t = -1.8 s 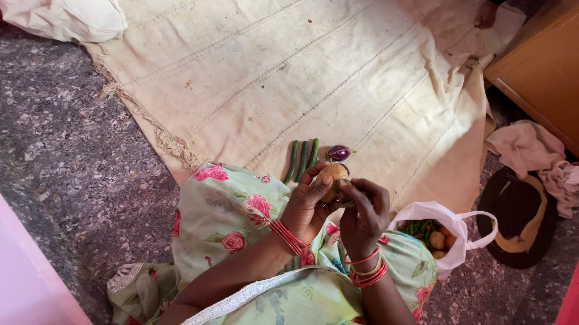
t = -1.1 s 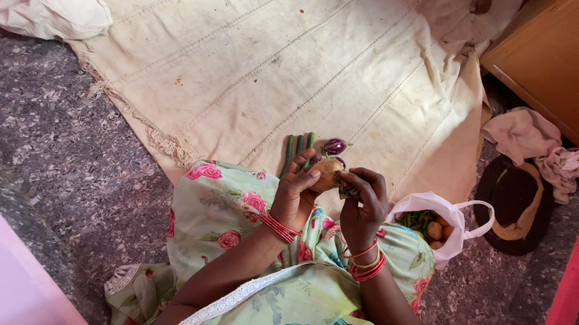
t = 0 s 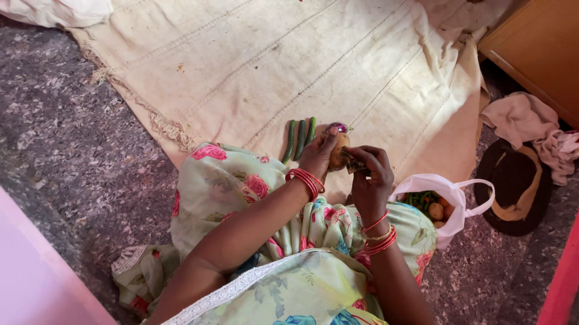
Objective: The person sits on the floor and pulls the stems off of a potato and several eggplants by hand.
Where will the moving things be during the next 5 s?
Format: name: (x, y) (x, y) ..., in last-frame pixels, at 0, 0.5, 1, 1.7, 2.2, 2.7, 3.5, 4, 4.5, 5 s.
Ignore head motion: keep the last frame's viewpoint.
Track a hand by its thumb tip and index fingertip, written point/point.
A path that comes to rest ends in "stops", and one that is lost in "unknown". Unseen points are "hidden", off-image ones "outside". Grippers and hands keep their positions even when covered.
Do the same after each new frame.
brown potato: (337, 151) (322, 154) (315, 148) (317, 148) (315, 147) (317, 148) (314, 147) (315, 154) (314, 162) (310, 153)
small dark green scrubbing rag: (354, 161) (334, 155) (322, 158) (325, 153) (322, 157) (325, 155) (318, 158) (329, 151) (327, 154) (319, 159)
left hand: (332, 130)/(340, 137) (318, 141)/(327, 140) (312, 146)/(312, 141) (316, 150)/(313, 139) (315, 149)/(311, 137) (317, 150)/(314, 140) (312, 147)/(309, 139) (309, 149)/(317, 144) (312, 151)/(319, 156) (304, 146)/(309, 146)
right hand: (356, 162)/(351, 150) (341, 161)/(333, 146) (328, 162)/(322, 149) (333, 157)/(327, 145) (327, 161)/(322, 149) (330, 159)/(327, 149) (324, 163)/(319, 152) (332, 157)/(329, 145) (330, 158)/(327, 147) (322, 163)/(319, 153)

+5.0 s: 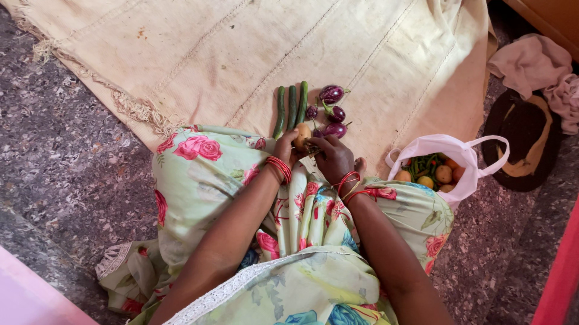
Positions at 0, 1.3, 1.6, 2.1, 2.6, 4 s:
brown potato: (302, 136) (304, 140) (308, 148) (306, 141) stops
left hand: (295, 129)/(301, 128) (303, 137)/(299, 133) (311, 143)/(308, 139) (305, 136)/(299, 134) stops

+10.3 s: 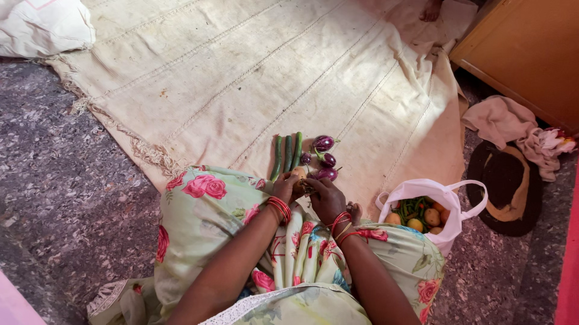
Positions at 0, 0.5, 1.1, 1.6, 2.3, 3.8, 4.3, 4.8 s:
brown potato: (299, 177) (305, 189) (302, 191) (298, 192) stops
small dark green scrubbing rag: (306, 187) (317, 182) (315, 184) (308, 185) (303, 189) (300, 193) (306, 187) (306, 187)
left hand: (296, 172)/(296, 172) (303, 179)/(305, 178) (299, 181)/(302, 181) (295, 181)/(299, 180) stops

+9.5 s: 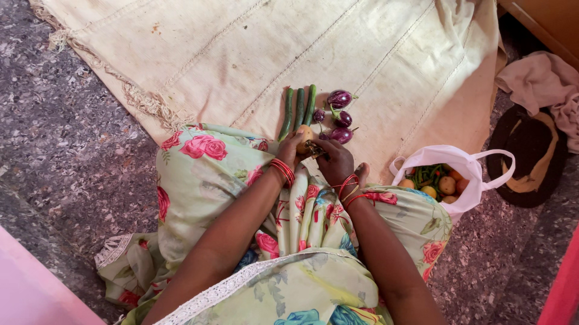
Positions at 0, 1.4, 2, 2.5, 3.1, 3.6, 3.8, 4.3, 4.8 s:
brown potato: (304, 138) (309, 140) (306, 138) (307, 137) (322, 146) (312, 144) (306, 138) (310, 140) (308, 135)
small dark green scrubbing rag: (313, 148) (321, 142) (317, 147) (317, 147) (339, 145) (329, 139) (321, 139) (324, 139) (316, 144)
left hand: (300, 130)/(304, 129) (302, 130)/(304, 135) (298, 129)/(300, 132) (298, 128)/(299, 131) (318, 136)/(320, 140) (306, 135)/(309, 137) (299, 130)/(303, 131) (300, 131)/(304, 135) (298, 127)/(305, 129)
right hand: (320, 155)/(314, 140) (324, 150)/(324, 134) (321, 153)/(318, 139) (321, 154)/(319, 138) (342, 150)/(342, 135) (329, 147)/(330, 131) (320, 148)/(319, 134) (327, 143)/(326, 130) (324, 150)/(318, 134)

